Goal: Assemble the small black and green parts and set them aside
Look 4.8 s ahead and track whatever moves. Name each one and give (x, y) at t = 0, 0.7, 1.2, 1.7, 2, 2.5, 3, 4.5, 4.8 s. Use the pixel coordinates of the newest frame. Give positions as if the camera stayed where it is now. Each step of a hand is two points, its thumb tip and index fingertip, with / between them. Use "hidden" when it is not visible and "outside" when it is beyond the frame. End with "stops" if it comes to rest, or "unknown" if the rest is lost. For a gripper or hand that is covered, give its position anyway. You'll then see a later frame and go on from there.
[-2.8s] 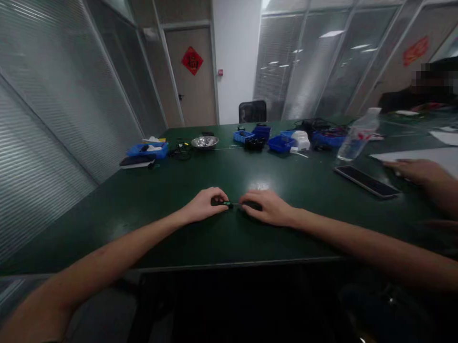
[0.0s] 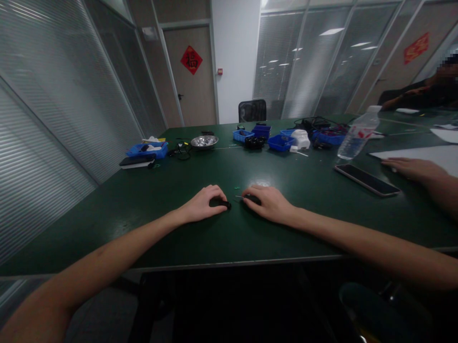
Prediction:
small black-handled screwdriver: (252, 198) (252, 198) (252, 199) (252, 199) (252, 199) (251, 197) (257, 189) stops
small black and green part: (225, 204) (225, 204) (224, 203) (224, 203) (224, 203) (228, 201) (237, 192) (101, 192) (103, 192)
left hand: (227, 209)/(226, 205) (227, 209)/(227, 205) (227, 209)/(227, 205) (227, 209)/(227, 205) (227, 209)/(227, 205) (231, 206)/(230, 202) (240, 196)/(243, 193) (105, 193)/(103, 192) (106, 191)/(104, 194)
right hand: (245, 201)/(242, 198) (245, 201)/(242, 198) (245, 201)/(242, 198) (245, 201)/(242, 198) (245, 201)/(242, 198) (245, 200)/(242, 197) (249, 189)/(246, 188) stops

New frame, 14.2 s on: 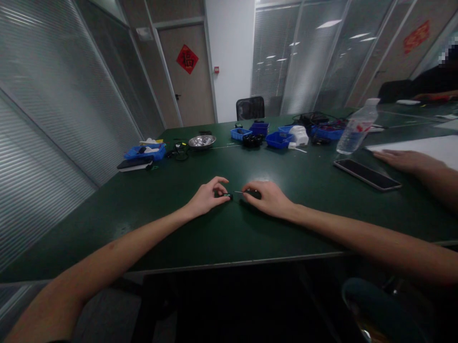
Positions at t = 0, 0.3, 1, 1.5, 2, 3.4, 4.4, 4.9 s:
small black-handled screwdriver: (252, 193) (252, 196) (250, 198) (249, 203) (247, 203) (247, 200) (251, 200) (251, 200)
left hand: (230, 200)/(229, 185) (228, 200)/(228, 196) (228, 202)/(230, 199) (231, 203)/(231, 201) (234, 206)/(233, 202) (230, 203)/(236, 199) (224, 201)/(235, 197) (228, 205)/(239, 197)
right hand: (245, 196)/(242, 195) (244, 199)/(241, 198) (242, 202)/(239, 200) (242, 206)/(236, 203) (242, 206)/(237, 203) (242, 205)/(237, 199) (244, 205)/(241, 201) (245, 205)/(241, 200)

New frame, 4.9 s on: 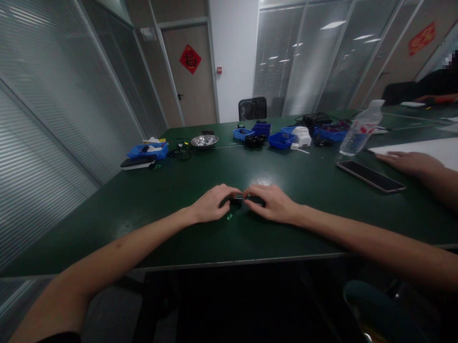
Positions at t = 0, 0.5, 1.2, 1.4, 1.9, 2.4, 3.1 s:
small black and green part: (235, 201) (235, 201) (235, 201) (235, 201) (232, 204) (214, 205) (190, 189)
left hand: (230, 204)/(242, 196) (230, 199)/(239, 195) (229, 199)/(239, 196) (230, 199)/(239, 196) (232, 207)/(243, 207) (218, 209)/(224, 208) (190, 193)/(193, 190)

